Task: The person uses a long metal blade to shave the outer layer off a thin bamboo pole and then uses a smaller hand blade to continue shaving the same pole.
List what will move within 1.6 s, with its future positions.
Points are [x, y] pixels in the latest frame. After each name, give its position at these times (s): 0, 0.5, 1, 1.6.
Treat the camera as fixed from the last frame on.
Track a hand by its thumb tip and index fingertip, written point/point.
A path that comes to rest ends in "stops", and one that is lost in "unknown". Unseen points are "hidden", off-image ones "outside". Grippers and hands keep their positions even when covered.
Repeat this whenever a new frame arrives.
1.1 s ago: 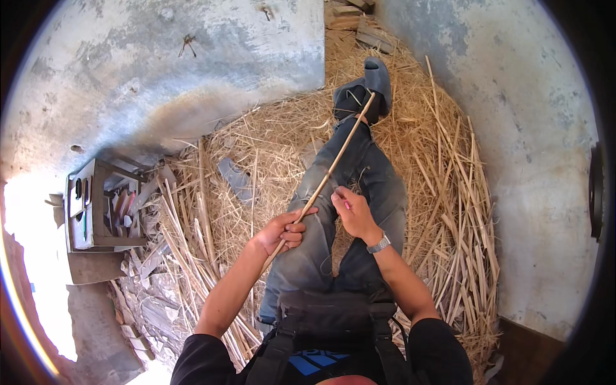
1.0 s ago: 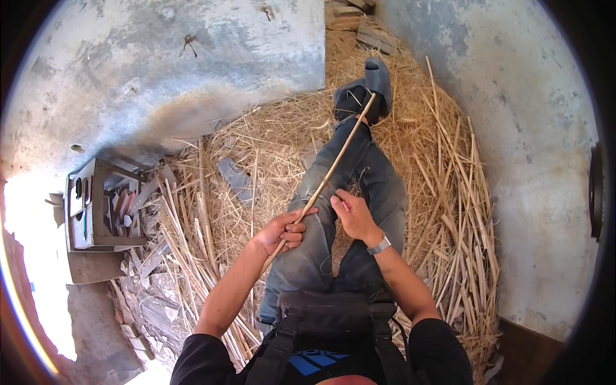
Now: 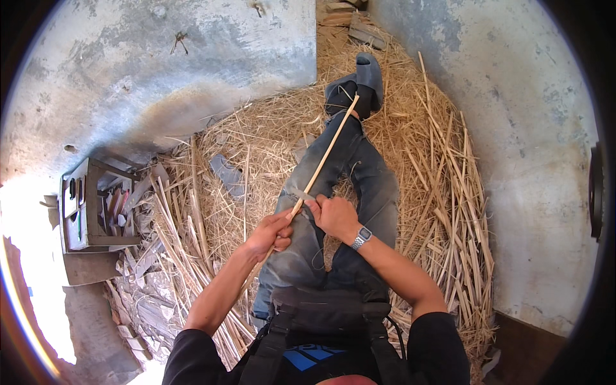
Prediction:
thin bamboo pole: [310, 185] [307, 192] [307, 200] [307, 199]
small knife with pink handle: [308, 197] [371, 157] [352, 190] [328, 184]
left hand: [289, 217]/[301, 213] [278, 236]/[292, 235] [292, 215]/[308, 215] [289, 224]/[301, 218]
right hand: [312, 198]/[325, 206] [367, 163]/[364, 175] [348, 196]/[353, 202] [323, 191]/[336, 206]

